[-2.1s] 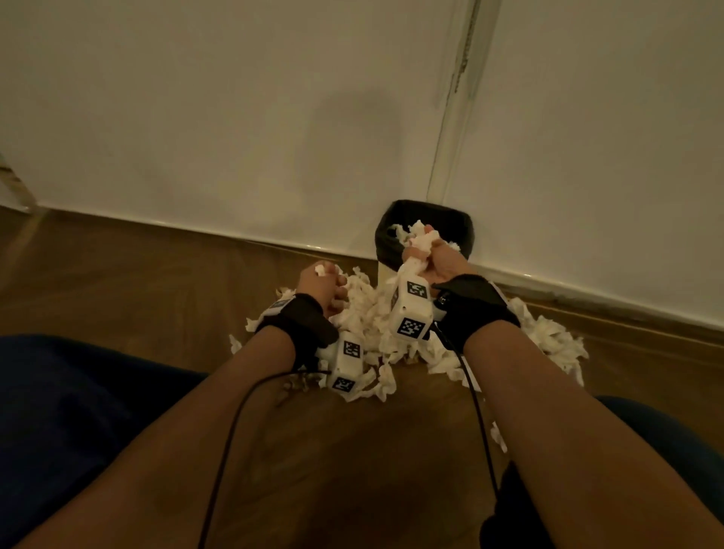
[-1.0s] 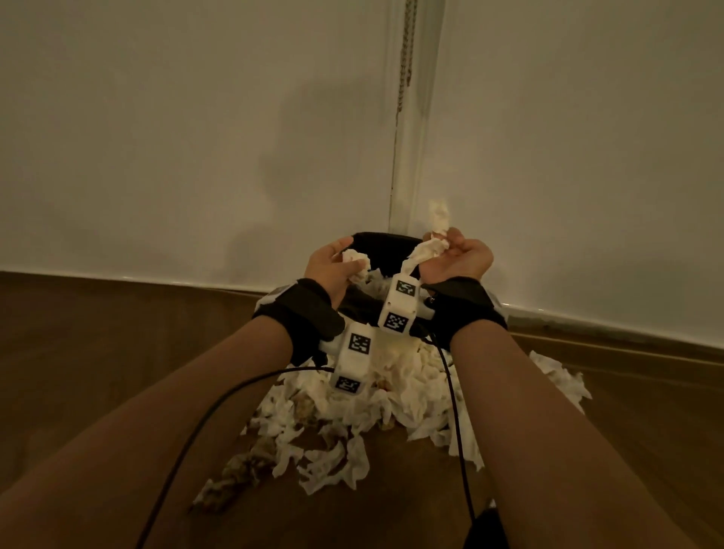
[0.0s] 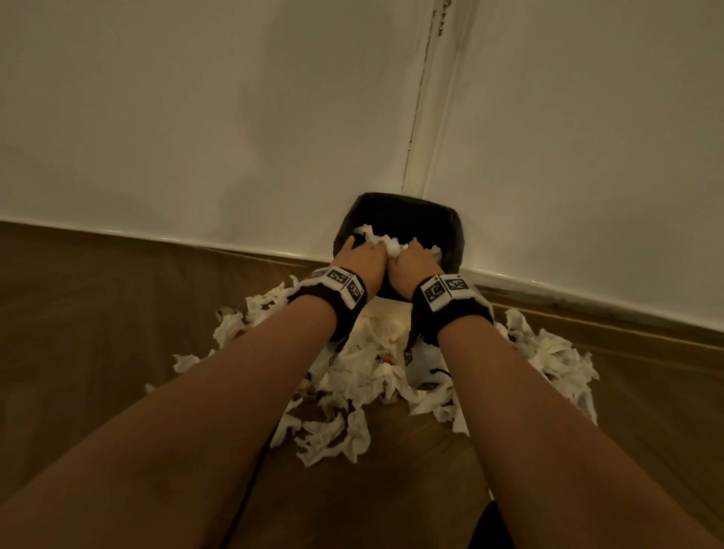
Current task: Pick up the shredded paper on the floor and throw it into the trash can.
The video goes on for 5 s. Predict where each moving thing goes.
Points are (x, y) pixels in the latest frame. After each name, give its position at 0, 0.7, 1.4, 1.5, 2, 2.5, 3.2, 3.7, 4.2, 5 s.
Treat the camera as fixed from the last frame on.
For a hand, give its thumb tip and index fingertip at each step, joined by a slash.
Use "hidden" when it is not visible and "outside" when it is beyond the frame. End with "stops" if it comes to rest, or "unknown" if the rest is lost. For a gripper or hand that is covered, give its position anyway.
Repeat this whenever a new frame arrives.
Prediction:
white and brown paper scraps: hidden hidden (215, 453) (215, 453) (182, 452) (181, 456) (186, 443) (194, 451) (162, 412) hidden
crumpled brown paper scraps: hidden hidden (249, 430) (249, 430) (249, 430) (219, 427) (245, 434) (230, 429) (215, 393) (554, 300)
left hand: (379, 264)/(380, 249) (319, 257)/(330, 267) (189, 403)/(191, 385) (182, 422)/(180, 400) (183, 458)/(167, 429) (180, 467)/(179, 431) (204, 460)/(197, 443) (196, 463)/(194, 443) (181, 414)/(183, 404) (352, 185)/(368, 251)
right hand: (395, 257)/(396, 250) (383, 233)/(386, 244) (255, 373)/(248, 379) (244, 394)/(240, 396) (221, 450)/(227, 422) (234, 418)/(225, 427) (262, 382)/(264, 380) (242, 378)/(239, 403) (216, 365)/(221, 355) (564, 192)/(528, 243)

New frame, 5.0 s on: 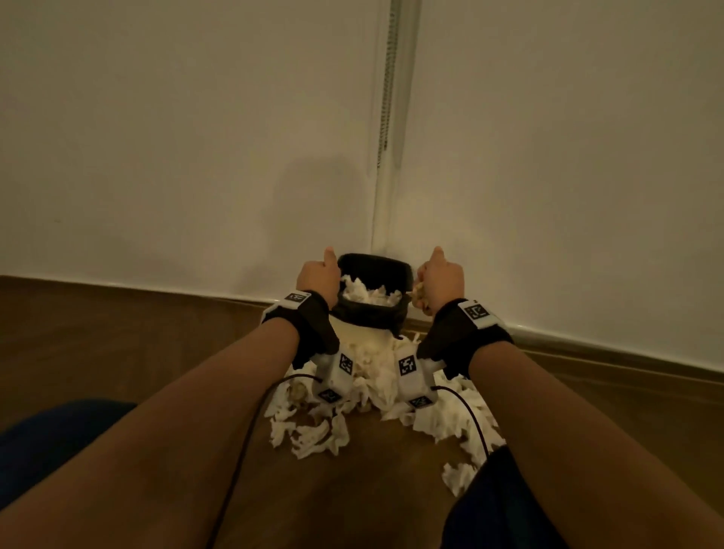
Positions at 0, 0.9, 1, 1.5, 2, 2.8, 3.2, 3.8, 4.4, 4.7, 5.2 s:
white and brown paper scraps: hidden (356, 265) (356, 267) (355, 281) hidden hidden hidden hidden hidden hidden hidden
crumpled brown paper scraps: (419, 294) (392, 273) (388, 274) (371, 288) (368, 292) (362, 299) stops
crumpled white paper strips: (321, 436) (321, 436) (321, 436) (321, 436) (321, 436) (321, 436) (321, 436) (310, 435) (319, 427) (325, 418) (328, 436)
left hand: (329, 246)/(340, 283) (355, 275)/(371, 263) (357, 275)/(374, 260) (365, 286)/(362, 275) (362, 295)/(359, 294) (340, 296)/(347, 278) (293, 362)/(301, 353) (268, 429)/(277, 419) (262, 440)/(275, 424) (266, 441)/(282, 417) (276, 442)/(275, 440)
right hand: (437, 248)/(418, 273) (391, 275)/(387, 260) (390, 277)/(389, 262) (361, 305)/(373, 283) (362, 307)/(367, 311) (370, 301)/(368, 283) (326, 342)/(329, 349) (304, 430)/(332, 406) (309, 447)/(309, 438) (328, 425)/(329, 422) (317, 414)/(321, 426)

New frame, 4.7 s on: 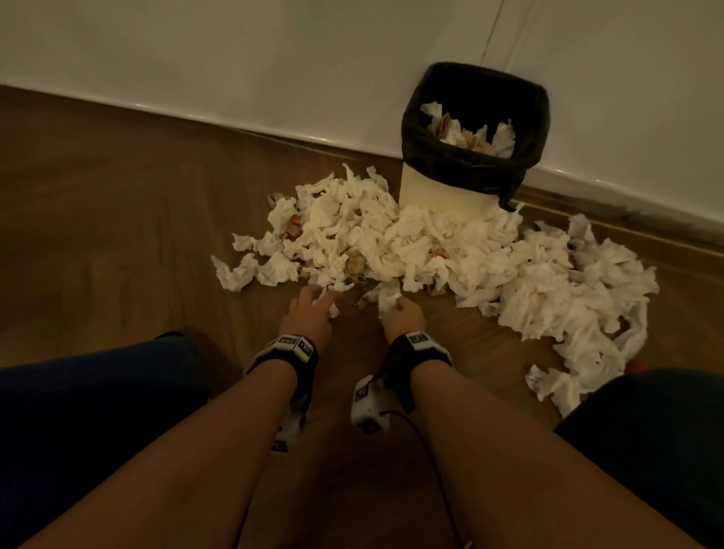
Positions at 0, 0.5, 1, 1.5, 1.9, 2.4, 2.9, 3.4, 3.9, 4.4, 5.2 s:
small white paper shred: (331, 308) (332, 303) (333, 302) (333, 159) (461, 70) (480, 111) hidden hidden hidden hidden hidden
crumpled white paper strips: (387, 297) (389, 317) (397, 307) (443, 164) (553, 79) (498, 113) (490, 125) stops
crumpled white tissue piece: hidden hidden hidden hidden hidden hidden hidden hidden (376, 259) (373, 261) (391, 271)
left hand: (320, 318)/(337, 292) (330, 318)/(329, 314) (319, 307)/(331, 297) (320, 172)/(342, 148) (451, 78)/(466, 73) (465, 133)/(485, 92) (411, 189)/(429, 184) (333, 284)/(338, 275) (301, 300)/(293, 276) (300, 304)/(293, 281) (342, 271)/(332, 253)
right hand: (394, 308)/(393, 302) (382, 295)/(383, 306) (402, 299)/(398, 300) (453, 180)/(467, 150) (610, 68)/(594, 52) (556, 73)/(535, 75) (515, 157)/(491, 169) (400, 265)/(398, 261) (358, 305)/(370, 281) (386, 283)/(387, 267) (401, 259)/(388, 253)

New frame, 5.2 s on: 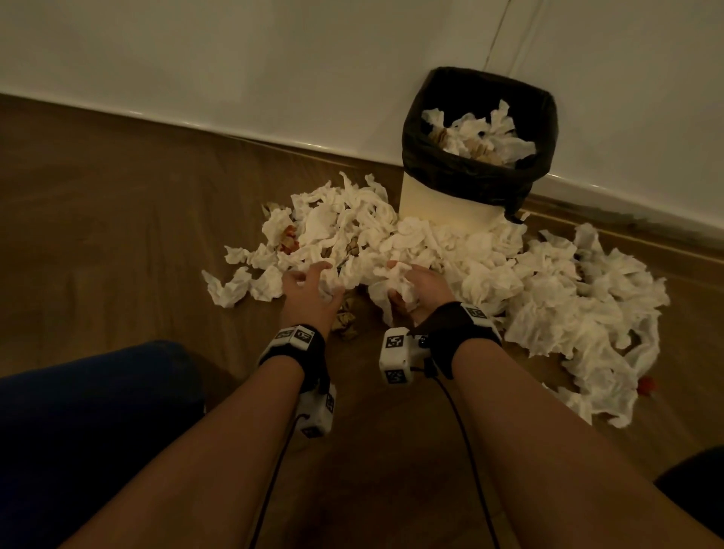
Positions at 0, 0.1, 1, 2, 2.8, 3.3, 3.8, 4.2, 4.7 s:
white paper scrap: (329, 280) (334, 279) (317, 266) (344, 185) (431, 117) (498, 65) (469, 126) (468, 131) hidden
crumpled white tissue piece: (391, 285) (389, 296) (412, 274) (535, 176) (670, 58) (567, 90) (502, 129) (503, 139) hidden
left hand: (340, 287)/(329, 267) (338, 289)/(331, 265) (324, 269)/(322, 265) (362, 197)/(368, 178) outside (507, 53)/(507, 49) (473, 154)/(464, 149) (481, 156)/(465, 156) (451, 137)/(457, 136)
right hand: (402, 273)/(388, 267) (404, 275)/(399, 271) (407, 255)/(392, 266) (528, 198)/(540, 148) outside (593, 81)/(584, 65) (498, 152)/(482, 149) (481, 190)/(480, 168) (530, 155)/(520, 140)

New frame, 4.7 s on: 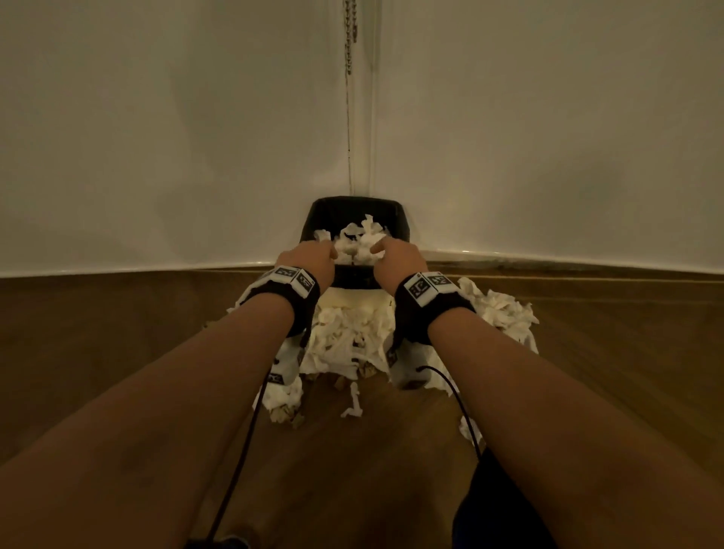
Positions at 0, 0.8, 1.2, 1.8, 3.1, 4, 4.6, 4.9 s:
brown and white paper wad: hidden (292, 406) (291, 397) (294, 396) (265, 368) (309, 223) (348, 206) (341, 213)
thin white paper strip: (353, 402) (345, 413) (348, 393) (345, 419) (328, 378) (401, 239) (430, 216) (392, 214)
left hand: (327, 258)/(334, 253) (298, 424)/(298, 380) (299, 416)/(298, 401) (297, 405)/(295, 383) (266, 375)/(254, 365) (325, 190)/(339, 240) (359, 213)/(349, 201) (345, 218)/(342, 199)
right hand: (380, 262)/(374, 250) (345, 410)/(337, 385) (350, 419)/(346, 417) (346, 417)/(343, 393) (325, 383)/(328, 372) (403, 248)/(395, 227) (429, 220)/(432, 219) (399, 218)/(396, 214)

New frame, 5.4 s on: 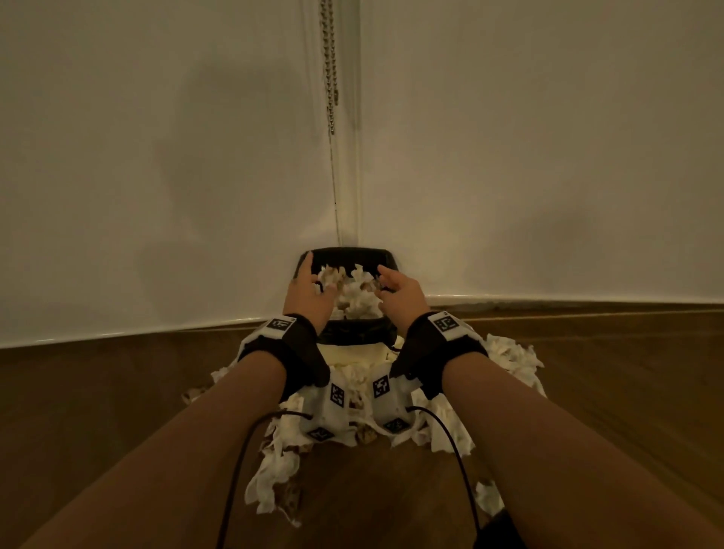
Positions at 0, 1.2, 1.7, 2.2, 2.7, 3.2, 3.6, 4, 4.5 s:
torn white paper piece: hidden (287, 467) (283, 484) (252, 462) (239, 461) (230, 444) (278, 352) (324, 262) (331, 283)
tiny paper scrap: hidden hidden hidden hidden (284, 487) (302, 447) (332, 301) (382, 252) (369, 265)
left hand: (333, 280)/(310, 252) (269, 486)/(286, 453) (272, 489)/(278, 474) (244, 463)/(238, 448) (260, 454)/(233, 456) (229, 428)/(244, 429) (262, 311)/(269, 292) (322, 258)/(315, 253) (307, 253)/(310, 241)
right hand: (379, 293)/(376, 268) (301, 442)/(299, 445) (307, 486)/(308, 483) (289, 537)/(276, 481) (286, 499)/(284, 481) (293, 453)/(297, 442) (312, 298)/(312, 291) (366, 247)/(369, 249) (379, 259)/(375, 250)

